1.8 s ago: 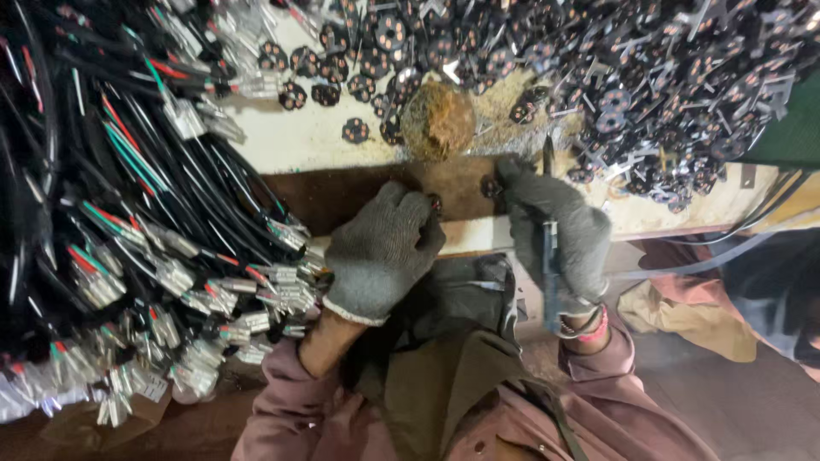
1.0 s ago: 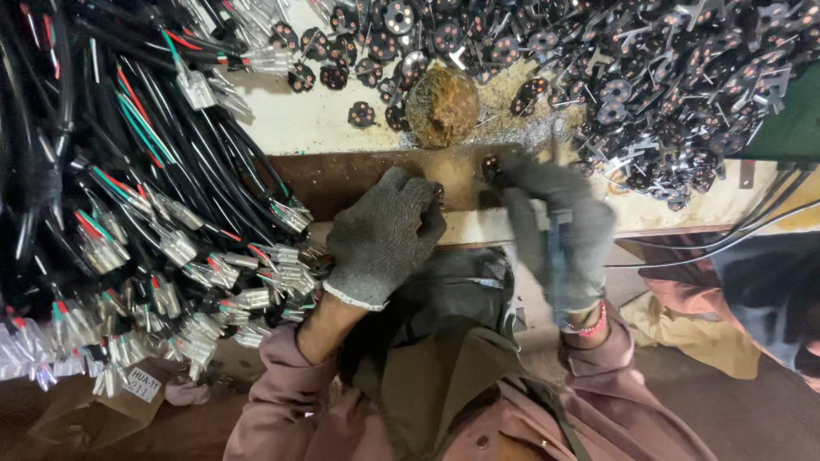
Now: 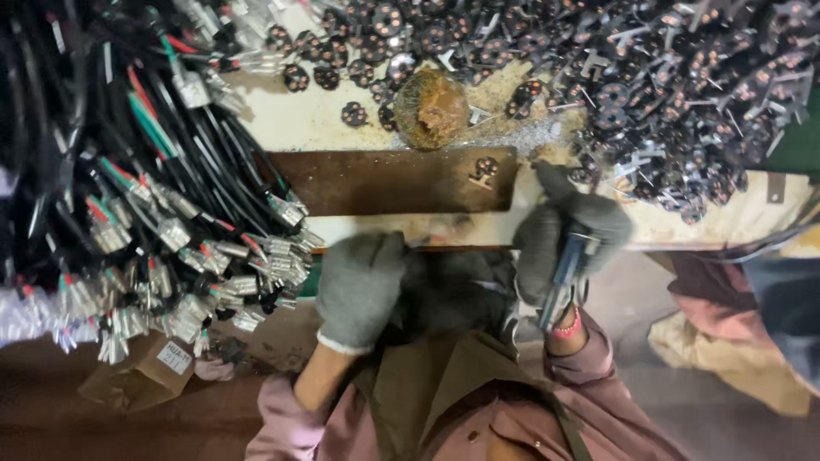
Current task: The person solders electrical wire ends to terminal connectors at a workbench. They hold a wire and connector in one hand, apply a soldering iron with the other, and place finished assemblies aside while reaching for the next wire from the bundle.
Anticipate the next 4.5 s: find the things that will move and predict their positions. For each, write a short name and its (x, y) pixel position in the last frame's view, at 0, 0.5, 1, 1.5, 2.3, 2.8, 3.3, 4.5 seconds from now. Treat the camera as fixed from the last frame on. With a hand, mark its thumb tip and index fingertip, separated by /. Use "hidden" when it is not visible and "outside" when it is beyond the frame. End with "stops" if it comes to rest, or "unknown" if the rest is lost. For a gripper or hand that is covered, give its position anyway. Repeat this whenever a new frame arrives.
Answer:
blue-handled soldering iron: (574, 250) (596, 213) (580, 219) (586, 213) (611, 253) (615, 286) (540, 260) (533, 236)
black cable with colored wires: hidden hidden hidden hidden (460, 272) (433, 230) (432, 231) (425, 162)
left hand: (415, 264)/(404, 255) (536, 256)/(543, 230) (236, 124)/(208, 117) (265, 75)/(234, 80) (449, 259)/(462, 254) (441, 242)/(446, 228) (439, 242)/(443, 218) (435, 168)/(415, 159)
right hand: (546, 198)/(545, 179) (566, 179)/(559, 152) (554, 173)/(580, 177) (554, 175)/(562, 158) (580, 216)/(571, 206) (571, 241)/(586, 224) (474, 238)/(480, 230) (485, 194)/(500, 185)

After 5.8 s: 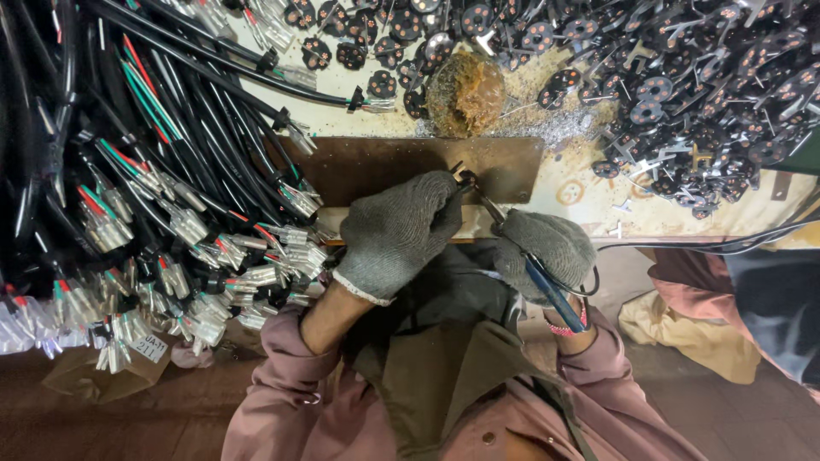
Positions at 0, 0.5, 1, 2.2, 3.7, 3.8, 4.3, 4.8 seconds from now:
blue-handled soldering iron: (527, 256) (519, 259) (527, 253) (524, 256) (509, 274) (493, 266) (551, 249) (551, 255)
black cable with colored wires: (451, 190) hidden hidden hidden (450, 194) (452, 196) (460, 207) (462, 223)
left hand: (456, 200)/(453, 186) (464, 212)/(454, 195) (470, 212)/(460, 188) (465, 222)/(456, 203) (467, 199)/(450, 191) (471, 200)/(455, 189) (453, 232)/(464, 208) (455, 235)/(458, 222)
right hand: (501, 248)/(512, 230) (490, 251)/(505, 230) (496, 241)/(511, 224) (497, 251)/(509, 231) (465, 254)/(472, 245) (473, 239)/(477, 243) (503, 233)/(509, 224) (499, 224)/(496, 214)

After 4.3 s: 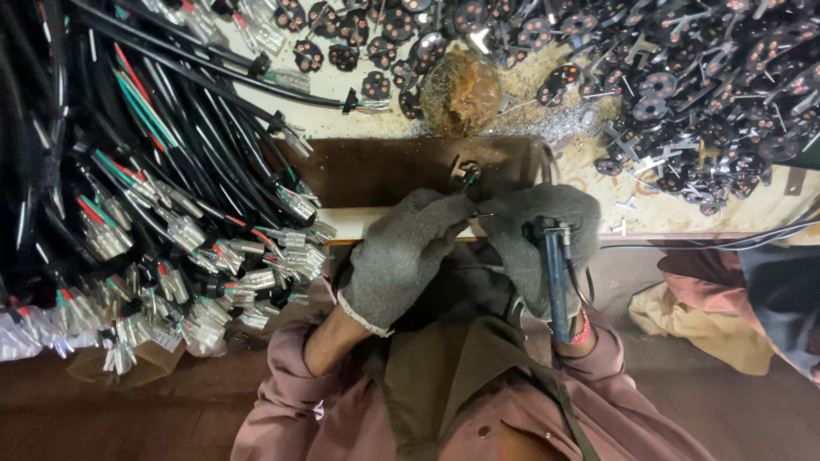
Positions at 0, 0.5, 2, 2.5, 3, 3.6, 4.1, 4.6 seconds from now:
blue-handled soldering iron: (553, 246) (554, 251) (557, 238) (530, 241) (527, 239) (549, 252) (516, 267) (524, 261)
round black terminal connector: (468, 172) (467, 180) (404, 126) (473, 181) stops
black cable with colored wires: (461, 205) (463, 220) (424, 175) (462, 196) (470, 195) (466, 189) (468, 192) hidden
left hand: (453, 230)/(465, 206) (455, 233)/(459, 220) (444, 181)/(430, 186) (450, 209)/(457, 187) (467, 208)/(469, 182) (465, 195)/(457, 187) (473, 220)/(463, 197) (474, 206)/(465, 193)
right hand: (505, 230)/(511, 221) (501, 220)/(498, 210) (523, 194)/(526, 189) (486, 194)/(489, 169) (483, 219)/(492, 184) (501, 223)/(517, 194) (501, 258)/(502, 240) (499, 247)/(507, 228)

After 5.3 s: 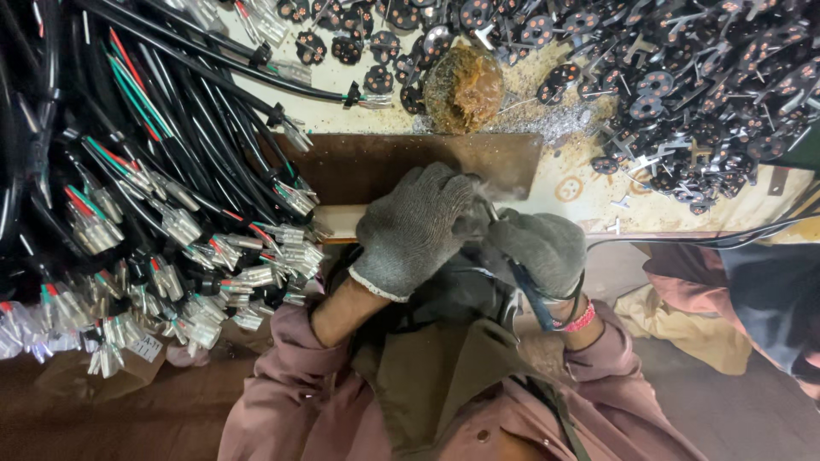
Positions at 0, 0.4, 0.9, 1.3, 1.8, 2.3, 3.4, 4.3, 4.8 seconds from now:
blue-handled soldering iron: (516, 264) (521, 258) (529, 263) (608, 267) (582, 180) (495, 271) (551, 235) (586, 210) (632, 255)
round black terminal connector: (475, 183) (470, 179) (475, 188) (452, 181) (437, 178) (436, 177) (467, 187) hidden hidden
black cable with colored wires: hidden hidden hidden hidden (430, 189) (429, 188) (414, 218) hidden hidden
black cable with colored wires: (256, 77) (256, 77) (256, 77) (256, 77) (256, 77) (256, 77) (256, 77) (413, 204) (479, 257)
left hand: (472, 219)/(468, 190) (471, 211)/(463, 193) (472, 221)/(463, 199) (449, 205)/(444, 192) (427, 187)/(421, 192) (431, 196)/(421, 200) (422, 230)/(415, 211) (339, 183)/(324, 156) (426, 276)/(435, 238)
right hand: (489, 242)/(499, 231) (491, 249)/(505, 228) (494, 253)/(508, 234) (551, 229)/(575, 214) (536, 133)/(549, 120) (507, 223)/(498, 196) (513, 201)/(537, 186) (558, 177)/(593, 174) (597, 213)/(594, 192)

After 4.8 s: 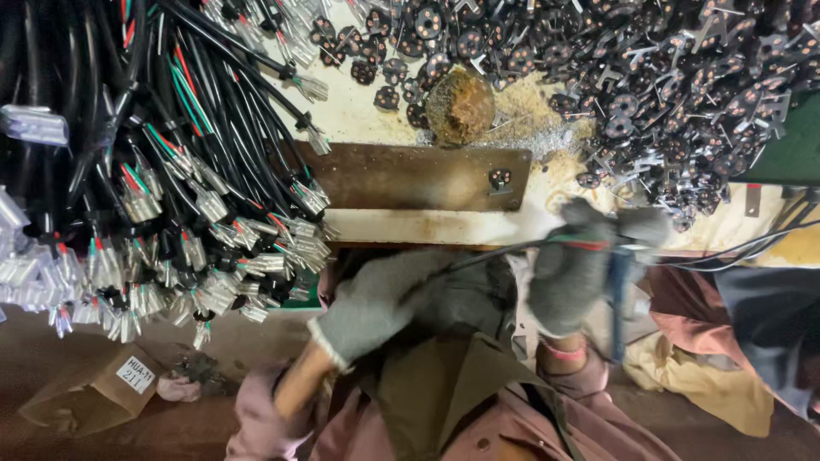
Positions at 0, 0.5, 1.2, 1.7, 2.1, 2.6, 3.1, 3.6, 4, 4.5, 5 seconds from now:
blue-handled soldering iron: (620, 266) (632, 269) (541, 271) (539, 272) (545, 267) (570, 254) (539, 248) (536, 282) (526, 277) stops
round black terminal connector: (500, 178) (500, 178) (500, 178) (500, 178) (500, 178) (500, 178) (491, 193) (469, 190) stops
black cable with colored wires: (474, 259) (487, 246) (453, 248) (462, 236) (471, 239) (437, 222) (430, 196) (452, 200) (456, 196) hidden hidden
left hand: (426, 290)/(435, 254) (430, 280)/(441, 248) (455, 255)/(457, 240) (447, 238)/(455, 226) (459, 255)/(457, 240) (461, 217)/(451, 207) (443, 206)/(432, 200) (460, 214)/(454, 209) (462, 216)/(455, 210) (470, 227)/(465, 205) (469, 212)/(464, 200)
right hand: (585, 225)/(583, 211) (597, 247)/(595, 220) (486, 244)/(522, 224) (481, 253)/(483, 236) (476, 262)/(490, 238) (525, 197)/(565, 204) (492, 223)/(497, 201) (495, 254)/(515, 239) (495, 267)/(509, 248) (492, 254)/(502, 244) (492, 256)/(505, 239)

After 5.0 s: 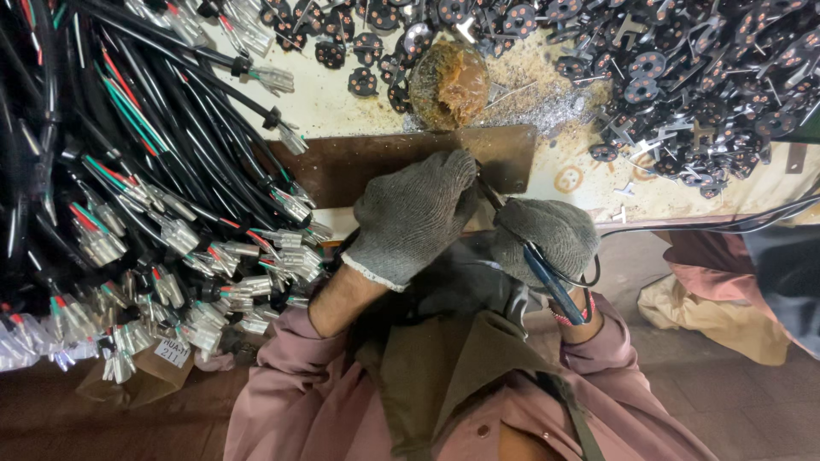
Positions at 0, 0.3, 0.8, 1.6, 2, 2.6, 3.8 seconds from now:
blue-handled soldering iron: (529, 252) (526, 251) (516, 257) (524, 257) (612, 262) (575, 252) (534, 240)
round black terminal connector: (475, 168) (476, 172) hidden hidden (442, 186) (461, 176) (451, 174)
black cable with colored wires: hidden hidden hidden hidden (432, 199) (453, 190) (463, 199)
left hand: (471, 189)/(464, 176) (472, 193)/(465, 178) (474, 219)/(464, 181) (469, 216)/(462, 179) (446, 197)/(437, 190) (462, 192)/(455, 183) (452, 222)/(453, 191)
right hand: (499, 231)/(512, 213) (496, 240)/(510, 220) (493, 241)/(499, 228) (496, 244)/(505, 224) (571, 235)/(565, 229) (509, 208)/(512, 215) (474, 219)/(484, 205)

